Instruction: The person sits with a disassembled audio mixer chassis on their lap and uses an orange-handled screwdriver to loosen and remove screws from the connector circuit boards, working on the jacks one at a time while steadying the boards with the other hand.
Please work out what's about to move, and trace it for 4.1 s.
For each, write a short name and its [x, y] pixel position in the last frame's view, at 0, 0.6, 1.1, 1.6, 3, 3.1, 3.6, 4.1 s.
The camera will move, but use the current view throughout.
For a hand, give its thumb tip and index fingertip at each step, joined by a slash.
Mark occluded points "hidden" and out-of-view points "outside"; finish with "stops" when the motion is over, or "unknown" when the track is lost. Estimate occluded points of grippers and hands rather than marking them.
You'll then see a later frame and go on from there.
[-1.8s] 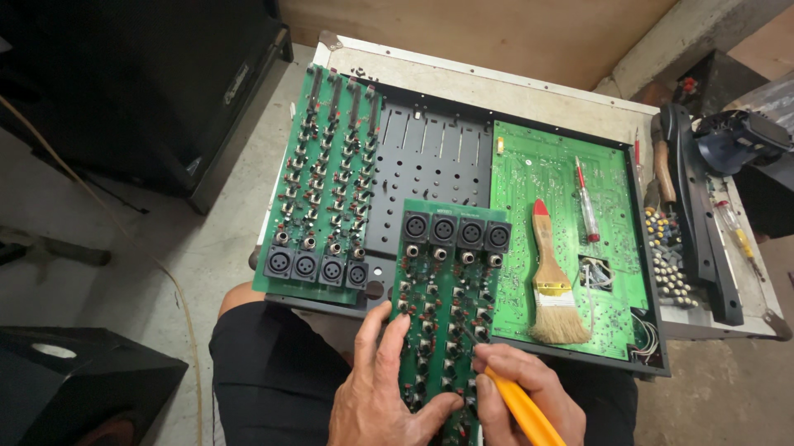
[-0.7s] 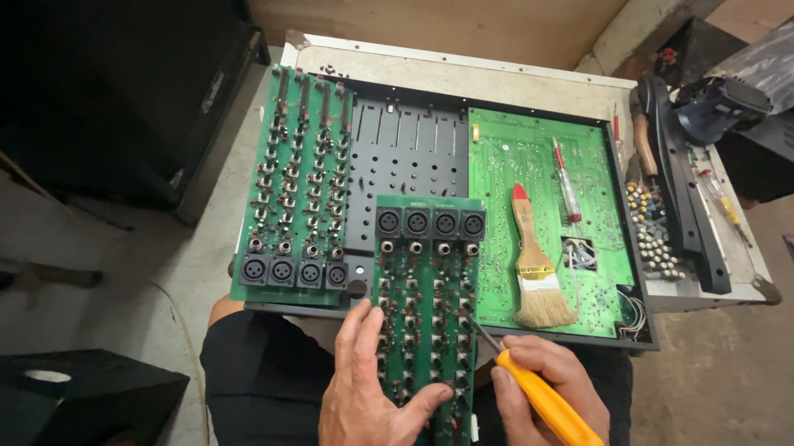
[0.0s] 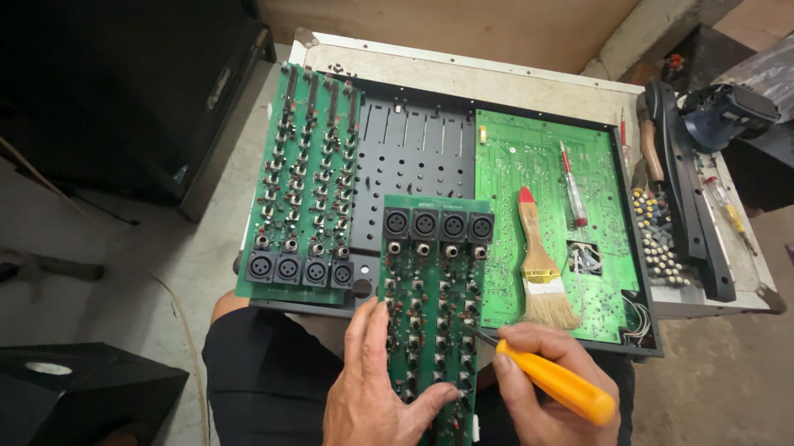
orange-handled screwdriver: [536, 367] [539, 353] [539, 363] [552, 363] [555, 374] [555, 374] [552, 358] [542, 361]
right hand: [506, 355]/[515, 339] [512, 344]/[518, 328] [510, 350]/[520, 337] [526, 348]/[537, 337] [527, 357]/[544, 349] [526, 355]/[542, 348] [524, 345]/[534, 333] [513, 347]/[522, 332]

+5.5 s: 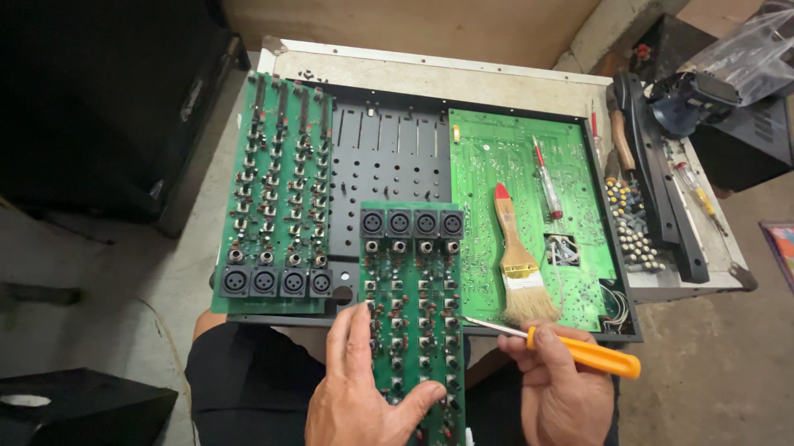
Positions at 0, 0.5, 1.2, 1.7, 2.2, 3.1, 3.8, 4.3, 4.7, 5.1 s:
orange-handled screwdriver: [552, 343] [539, 341] [541, 342] [538, 353] [564, 359] [485, 355] [471, 330] [465, 326] [490, 332] [494, 355]
green circuit board with four black jacks: [412, 332] [409, 331] [411, 332] [414, 332] [416, 332] [429, 326] [430, 328] [426, 331] [430, 328] [435, 328]
left hand: [433, 391]/[355, 299] [431, 389]/[353, 297] [433, 388]/[355, 297] [433, 387]/[354, 297] [436, 389]/[361, 296] [454, 387]/[375, 301] [458, 390]/[375, 300] [434, 398]/[366, 328] [434, 400]/[376, 326] [447, 414]/[375, 322]
right hand: [549, 333]/[546, 327] [538, 331]/[530, 325] [534, 333]/[535, 326] [527, 343]/[535, 333] [551, 349]/[563, 338] [469, 353]/[490, 332] [449, 333]/[462, 309] [441, 330]/[453, 307] [467, 328]/[485, 310] [469, 348]/[489, 332]

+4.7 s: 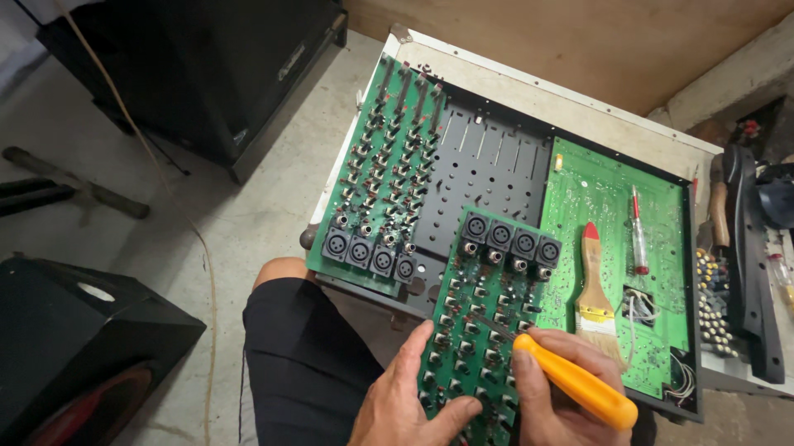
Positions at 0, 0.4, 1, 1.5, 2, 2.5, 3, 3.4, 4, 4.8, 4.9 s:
orange-handled screwdriver: [546, 362] [543, 385] [497, 392] [504, 391] [504, 385] [513, 379] [545, 379] [537, 379] [534, 371] [528, 361] [524, 363]
left hand: [470, 408]/[425, 321] [478, 425]/[426, 317] [473, 405]/[421, 317] [476, 407]/[420, 316] [474, 407]/[423, 314] [478, 406]/[422, 312] [477, 418]/[426, 315] [479, 418]/[426, 316] stops
right hand: [523, 351]/[546, 339] [517, 370]/[544, 361] [476, 382]/[510, 384] [485, 380]/[519, 384] [484, 374]/[515, 374] [489, 362]/[515, 361] [520, 364]/[550, 358] [512, 361]/[539, 356] [509, 353]/[532, 348] [501, 346]/[520, 339] [498, 347]/[517, 340]

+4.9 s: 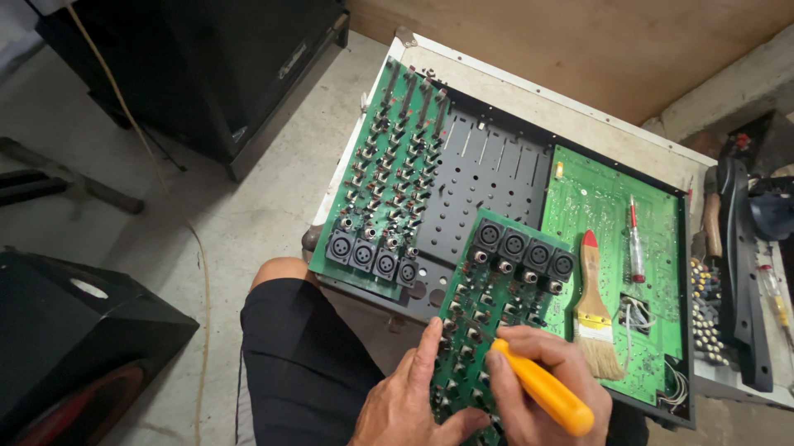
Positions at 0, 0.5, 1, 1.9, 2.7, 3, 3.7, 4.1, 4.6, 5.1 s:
orange-handled screwdriver: [522, 368] [531, 365] [526, 351] [524, 348] [539, 361] [533, 357] [539, 385] [529, 379] [519, 383] [561, 394]
right hand: [497, 352]/[516, 345] [503, 351]/[521, 343] [504, 348]/[519, 332] [499, 348]/[514, 331] [513, 346]/[532, 342] [505, 346]/[525, 337] [512, 365]/[536, 361] [504, 361]/[525, 356] [496, 366]/[517, 362] [538, 373]/[560, 370]

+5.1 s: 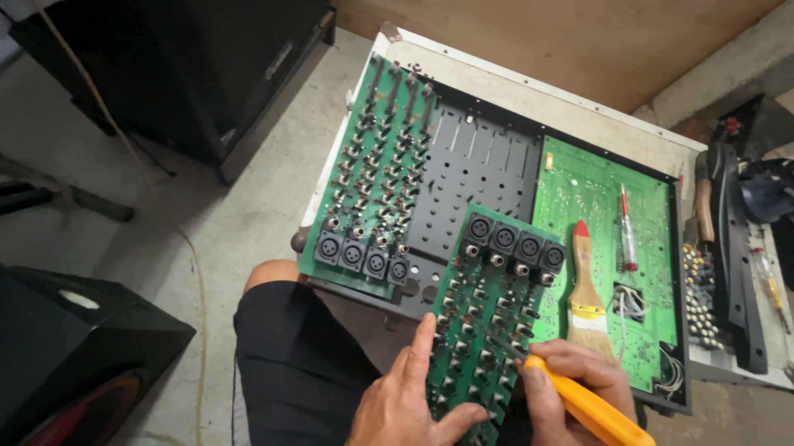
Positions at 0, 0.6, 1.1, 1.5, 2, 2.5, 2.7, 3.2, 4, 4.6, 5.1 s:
orange-handled screwdriver: [558, 385] [530, 392] [527, 382] [532, 360] [533, 344] [544, 381] [533, 381] [527, 366] [512, 377] [513, 374] [535, 393]
right hand: [534, 365]/[556, 362] [502, 375]/[522, 368] [499, 364]/[517, 357] [503, 350]/[518, 337] [503, 335]/[517, 324] [515, 359]/[534, 356] [505, 362]/[524, 359] [502, 353]/[517, 344] [487, 362]/[505, 354] [485, 356]/[502, 350] [506, 378]/[530, 364]

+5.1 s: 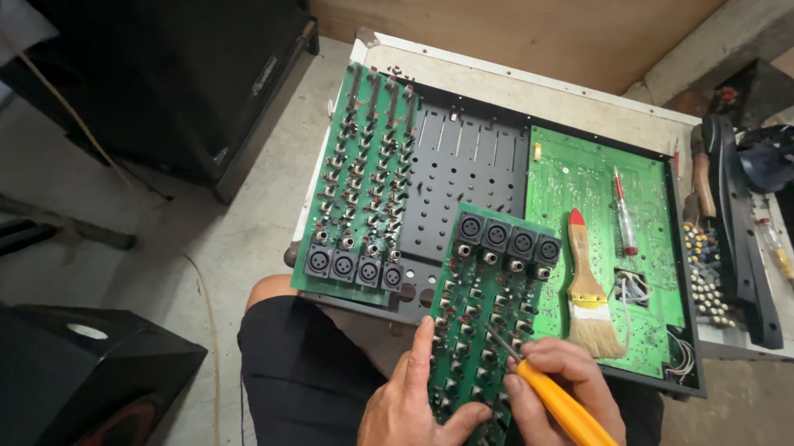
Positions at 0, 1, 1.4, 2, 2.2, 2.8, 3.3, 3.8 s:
orange-handled screwdriver: [543, 388] [530, 398] [524, 399] [527, 400] [513, 406] [523, 402] [528, 406] [532, 409]
right hand: [514, 375]/[536, 359] [503, 381]/[519, 358] [497, 384]/[511, 359] [505, 382]/[522, 362] [493, 386]/[508, 369] [502, 385]/[521, 368] [509, 391]/[525, 373] [507, 392]/[523, 377]

